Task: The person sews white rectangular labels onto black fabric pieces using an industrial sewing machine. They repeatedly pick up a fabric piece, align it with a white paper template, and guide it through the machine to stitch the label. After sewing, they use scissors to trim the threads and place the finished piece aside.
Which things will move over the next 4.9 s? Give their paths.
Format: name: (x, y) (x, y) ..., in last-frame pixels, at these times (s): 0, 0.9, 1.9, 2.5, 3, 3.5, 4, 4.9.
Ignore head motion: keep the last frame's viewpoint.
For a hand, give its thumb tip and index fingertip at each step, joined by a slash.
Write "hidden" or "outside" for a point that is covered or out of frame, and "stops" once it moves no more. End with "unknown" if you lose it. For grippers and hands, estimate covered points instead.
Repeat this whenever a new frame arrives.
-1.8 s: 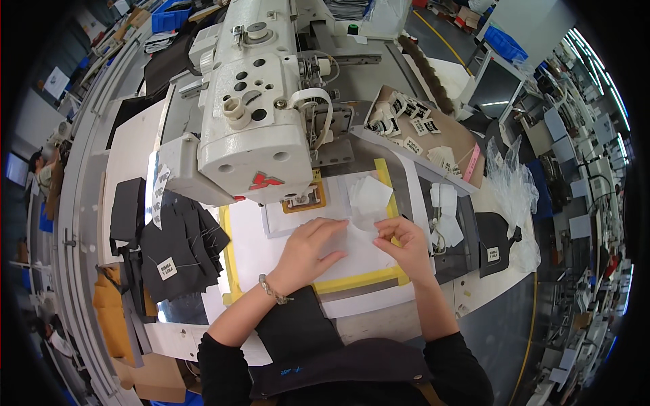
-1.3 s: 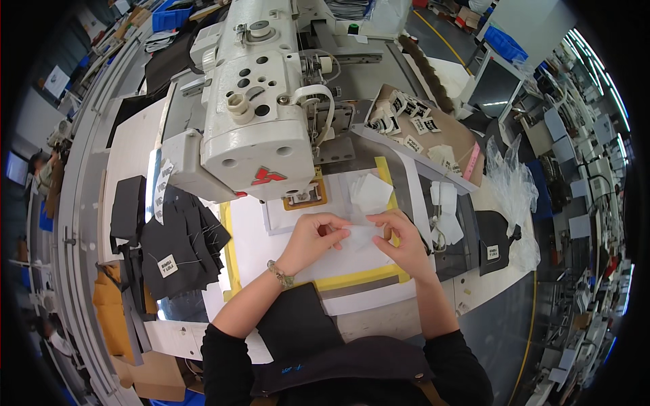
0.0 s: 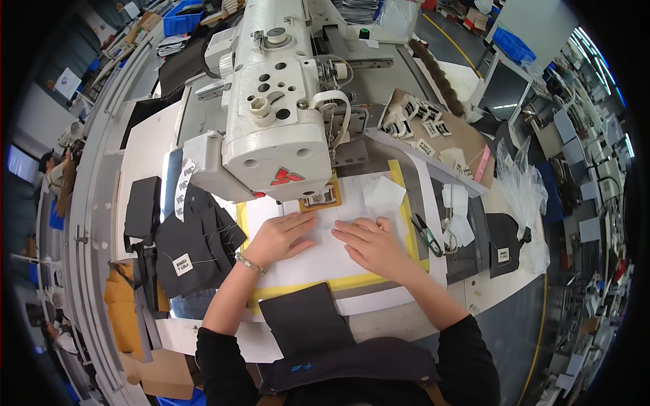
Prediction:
black fabric piece: (304, 319) (304, 319) (304, 319) (309, 319) (313, 322) (312, 320) (368, 249) (339, 207)
translucent white backing sheet: (326, 222) (324, 208) (323, 201) (321, 198) (321, 198) (321, 198) (321, 198) hidden
small pile of white sheets: (384, 195) (384, 195) (384, 195) (384, 195) (386, 195) (399, 197) stops
left hand: (311, 243)/(313, 220) (323, 240)/(323, 216) (339, 236)/(332, 201) (315, 293)/(317, 289) (308, 300)/(310, 298) (300, 304)/(304, 301) (360, 289)/(372, 276) (312, 237)/(318, 227)
right hand: (348, 249)/(337, 234) (334, 240)/(330, 215) (333, 242)/(330, 221) (364, 269)/(361, 250) (383, 219)/(382, 200) (354, 311)/(346, 309) (389, 261)/(390, 225) (368, 227)/(375, 182)

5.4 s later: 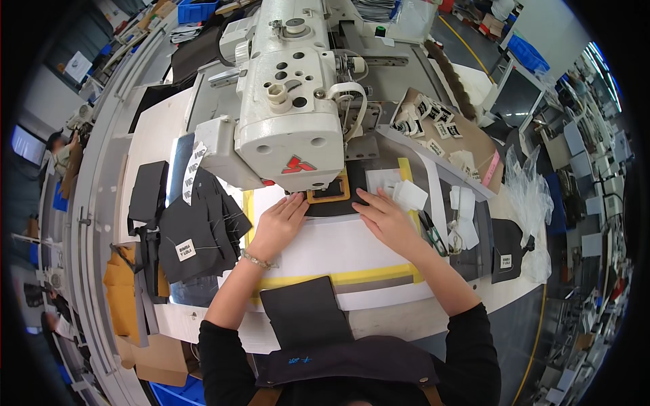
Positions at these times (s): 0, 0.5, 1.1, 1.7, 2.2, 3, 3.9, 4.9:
left hand: (302, 217)/(303, 205) (302, 230)/(295, 217) (300, 229)/(295, 224) (298, 229)/(295, 222) (303, 234)/(303, 219) stops
right hand: (364, 218)/(358, 207) (362, 223)/(357, 210) (364, 223)/(360, 210) (371, 227)/(367, 210) (380, 221)/(369, 202) (367, 213)/(361, 191) (368, 239)/(366, 217) (365, 242)/(364, 216)

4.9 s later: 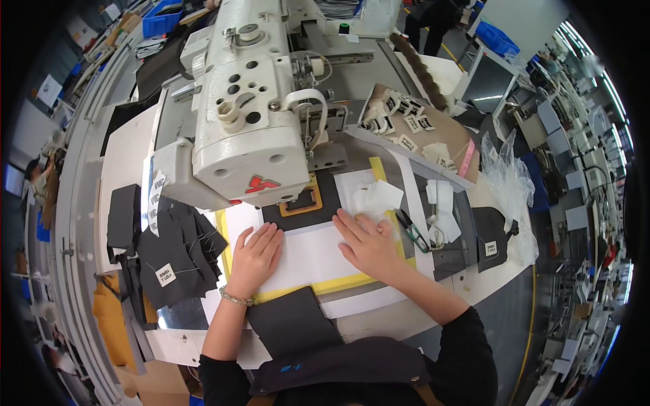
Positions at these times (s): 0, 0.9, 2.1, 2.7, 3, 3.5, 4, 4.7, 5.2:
white printed label: hidden hidden (310, 227) (303, 199) (301, 201) stops
left hand: (276, 245)/(280, 233) (276, 244)/(279, 232) (294, 234)/(301, 225) (297, 215)/(302, 208) (295, 220)/(298, 212) (303, 225)/(302, 206) (309, 236)/(296, 203) (301, 232)/(274, 199) (300, 234)/(273, 202)
right hand: (343, 246)/(340, 221) (409, 151)/(414, 147) (320, 229)/(319, 226) (313, 211)/(311, 204) (313, 207)/(311, 200) (313, 208)/(309, 200) (316, 230)/(307, 204) stops

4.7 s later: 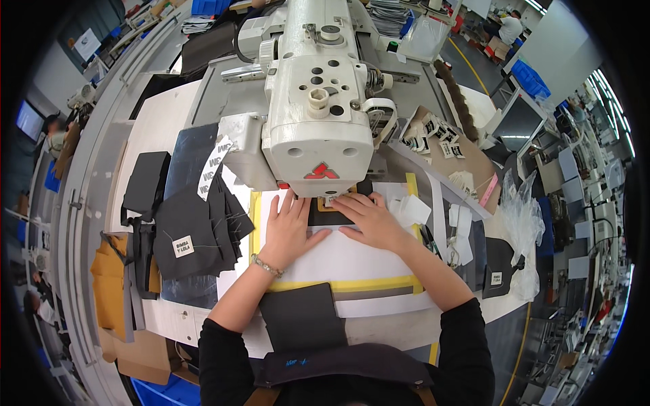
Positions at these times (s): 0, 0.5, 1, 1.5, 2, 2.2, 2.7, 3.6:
black fabric piece: (331, 207) (330, 209) (331, 212) (325, 200) (327, 204) (321, 204) (314, 211) (317, 211)
left hand: (326, 231)/(306, 195) (325, 233)/(305, 198) (324, 234)/(305, 198) (320, 224)/(303, 188) (317, 224)/(304, 190) (309, 229)/(293, 199) (296, 231)/(303, 208) (307, 215)/(318, 205)
right hand: (342, 231)/(335, 204) (341, 233)/(335, 204) (340, 231)/(333, 206) (339, 217)/(334, 194) (347, 226)/(341, 201) (345, 229)/(338, 206) (330, 240)/(325, 222) (328, 234)/(330, 219)

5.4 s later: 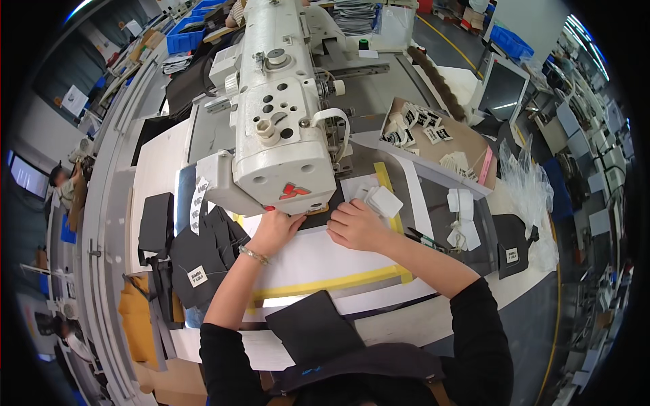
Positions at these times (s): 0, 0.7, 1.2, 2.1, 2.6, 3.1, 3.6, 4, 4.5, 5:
black fabric piece: (317, 215) (331, 214) (332, 213) (334, 239) (334, 240) (315, 266) (314, 275) (311, 272) (279, 244) (202, 254)
white printed label: (329, 210) (329, 210) (329, 210) (334, 248) (332, 249) (321, 273) (321, 282) (316, 281) (255, 269) (205, 256)
green and black thread snips: (428, 242) hidden hidden hidden (429, 243) (360, 217) (309, 231) (312, 232) (376, 218) (420, 219)
left hand: (301, 222)/(303, 213) (300, 240)/(302, 225) (302, 235)/(307, 225) (301, 278)/(310, 265) (301, 272)/(307, 265) (322, 310)/(329, 303) (324, 320)/(331, 310) (315, 307)/(312, 302) (238, 252)/(239, 250) (181, 291)/(172, 283)
right hand: (330, 231)/(338, 229) (371, 228)/(369, 227) (369, 221)/(366, 221) (412, 253)/(413, 242) (446, 256)/(448, 248) (393, 231)/(390, 214) (345, 231)/(331, 224) (349, 234)/(339, 224) (398, 213)/(396, 198) (429, 212)/(430, 195)

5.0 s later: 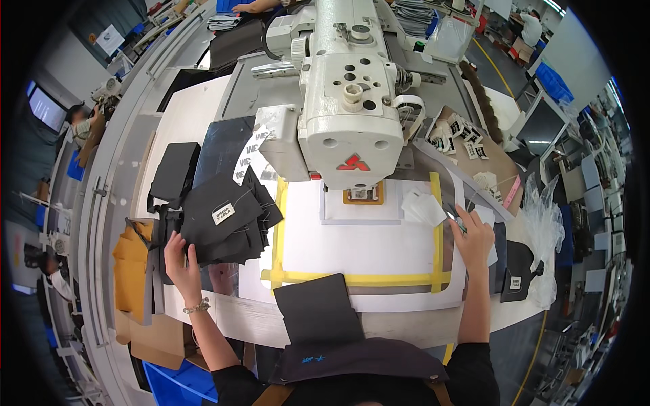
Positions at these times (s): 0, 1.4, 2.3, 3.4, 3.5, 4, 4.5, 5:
translucent white backing sheet: hidden (422, 244) (382, 244) (373, 221) (379, 224) (371, 220) (364, 209) (362, 206)
left hand: (188, 245)/(180, 235) (358, 255)/(369, 248) (373, 245)/(371, 242) (352, 227)/(353, 225) (358, 230)/(358, 227) (356, 255)/(365, 225) (356, 247)/(360, 203) (354, 244)/(347, 200)
right hand: (453, 222)/(459, 206) (434, 251)/(436, 242) (393, 256)/(396, 238) (419, 248)/(424, 228) (393, 248)/(399, 230) (384, 229)/(382, 223) (375, 228)/(379, 209) (374, 225)/(377, 208)

